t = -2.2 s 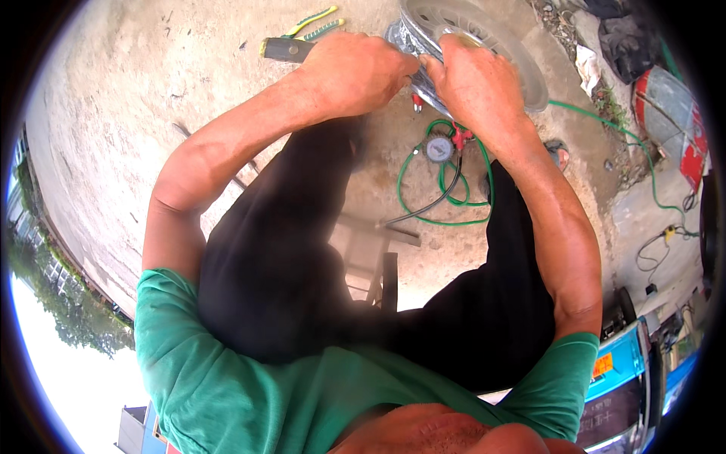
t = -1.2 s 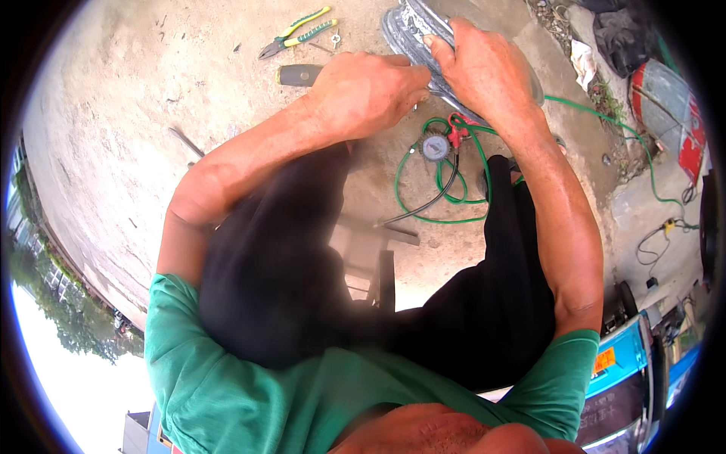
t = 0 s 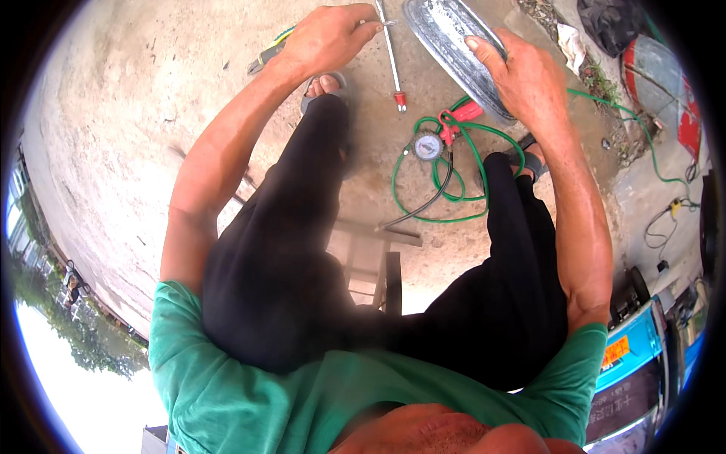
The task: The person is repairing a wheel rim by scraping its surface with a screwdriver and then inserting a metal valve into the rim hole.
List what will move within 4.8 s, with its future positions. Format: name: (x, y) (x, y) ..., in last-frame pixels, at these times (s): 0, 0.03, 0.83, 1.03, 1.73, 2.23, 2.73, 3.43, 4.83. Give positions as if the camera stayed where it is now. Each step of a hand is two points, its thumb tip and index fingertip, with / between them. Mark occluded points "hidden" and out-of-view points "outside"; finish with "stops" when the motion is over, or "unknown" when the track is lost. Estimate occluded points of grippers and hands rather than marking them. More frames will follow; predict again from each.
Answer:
silver metal wheel rim: (463, 54) (463, 55) (462, 57) (458, 53) (460, 55) (460, 54) (459, 56) (459, 55) (438, 55)
black and yellow handled screwdriver: (276, 52) (276, 48) (280, 74) (276, 60) (278, 50) (274, 50) (286, 36) (304, 103) (372, 61)
left hand: (371, 25)/(367, 26) (373, 21)/(370, 22) (376, 61)/(368, 64) (362, 50)/(362, 49) (367, 30)/(363, 35) (360, 52)/(354, 55) (368, 32)/(362, 36) (384, 101)/(390, 96) (389, 71)/(380, 83)
right hand: (470, 44)/(487, 50) (471, 43)/(489, 49) (433, 73)/(456, 75) (429, 65)/(452, 69) (431, 65)/(454, 67) (431, 73)/(456, 75) (435, 78)/(457, 83) (429, 82)/(448, 85) (429, 73)/(433, 54)

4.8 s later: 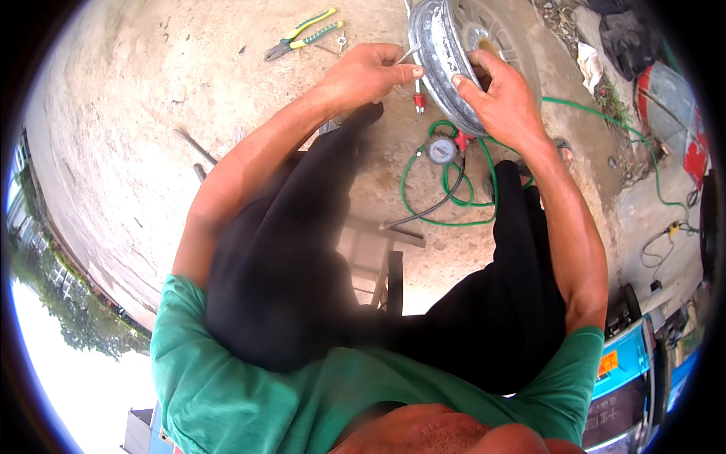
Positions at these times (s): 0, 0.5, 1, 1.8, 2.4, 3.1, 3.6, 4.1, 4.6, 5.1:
silver metal wheel rim: (467, 62) (469, 57) (483, 73) (478, 73) (477, 70) (477, 74) (476, 72) stops
black and yellow handled screwdriver: (399, 60) (380, 110) (364, 105) (309, 30) (298, 58) (304, 76) (302, 78) (302, 77) (288, 61) (285, 59)
left hand: (416, 72)/(405, 83) (416, 49)/(419, 64) (396, 30)/(402, 64) (404, 32)/(392, 31) (397, 59)/(386, 55) (403, 87)/(394, 80) (396, 88)/(396, 83) (406, 74)/(397, 69) (394, 62)/(385, 57) (384, 66)/(380, 61)
right hand: (458, 80)/(462, 61) (505, 114)/(510, 100) (501, 87)/(517, 76) (488, 89)/(517, 90) (478, 93)/(510, 95) (473, 95)/(502, 96) (471, 90)/(497, 89) (475, 77)/(500, 71) (468, 73)/(497, 77) (461, 81)/(490, 82)

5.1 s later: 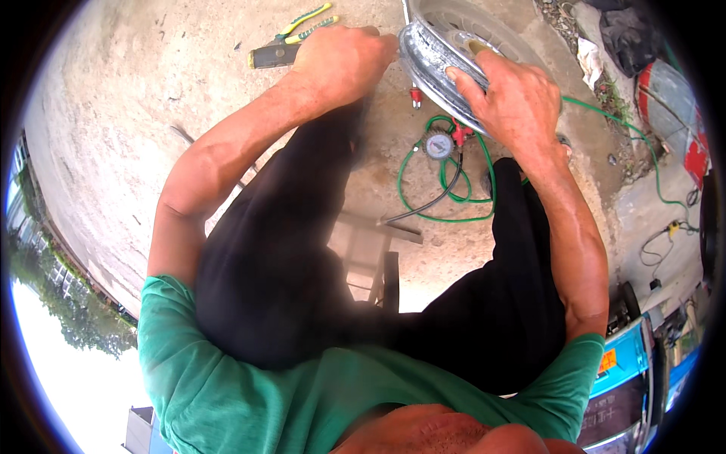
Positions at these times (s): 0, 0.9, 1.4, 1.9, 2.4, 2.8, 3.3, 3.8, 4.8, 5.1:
silver metal wheel rim: (470, 61) (466, 61) (467, 60) (465, 61) (465, 60) (474, 62) (465, 55) (489, 68) (484, 68) (481, 67)
black and yellow handled screwdriver: (278, 54) (283, 67) (285, 76) (287, 47) (300, 14) (288, 33) (414, 75) (434, 58) (289, 42) (288, 57)
left hand: (378, 59)/(374, 55) (390, 68)/(382, 64) (387, 82)/(381, 79) (395, 51)/(383, 50) (388, 20)/(374, 20) (384, 49)/(371, 52) (403, 78)/(393, 78) (425, 60)/(420, 82) (387, 34)/(387, 34) (384, 55)/(392, 49)
right hand: (457, 74)/(487, 75) (452, 73)/(483, 76) (446, 79)/(474, 76) (459, 71)/(487, 73) (467, 71)/(493, 70) (466, 73)/(493, 74) (471, 58)/(492, 57) (524, 108)/(532, 104) (495, 78)/(526, 81) (489, 73)/(521, 86)

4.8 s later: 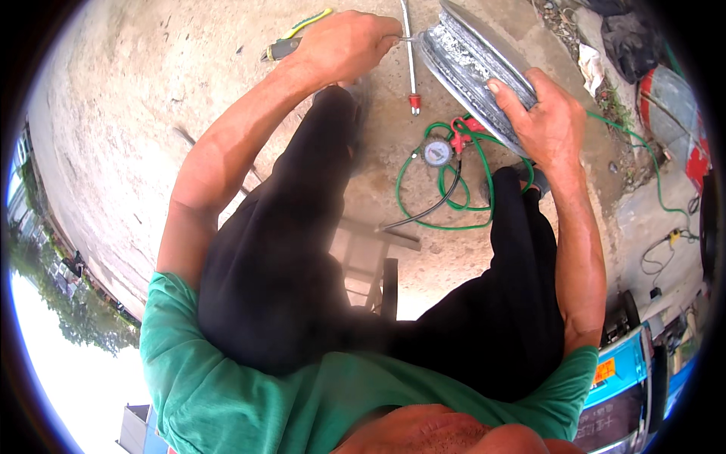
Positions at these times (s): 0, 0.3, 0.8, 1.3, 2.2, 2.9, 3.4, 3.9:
silver metal wheel rim: (481, 75) (478, 74) (470, 69) (466, 65) (466, 70) stops
black and yellow handled screwdriver: (288, 48) (286, 63) (285, 45) (277, 48) (302, 72) (274, 52) (277, 51) (290, 53)
left hand: (385, 40)/(385, 40) (380, 61)/(389, 56) (371, 40)/(380, 40) (366, 44)/(375, 42) (405, 98)/(416, 91) (381, 47)/(378, 45) (389, 52)/(386, 47) (389, 68)/(386, 61)
right hand: (492, 85)/(523, 87) (486, 80)/(519, 93) (479, 66)/(511, 72) (476, 61)/(508, 70) (453, 72)/(491, 76) (473, 63)/(501, 72) (472, 63)/(503, 73) (467, 78)/(503, 82)

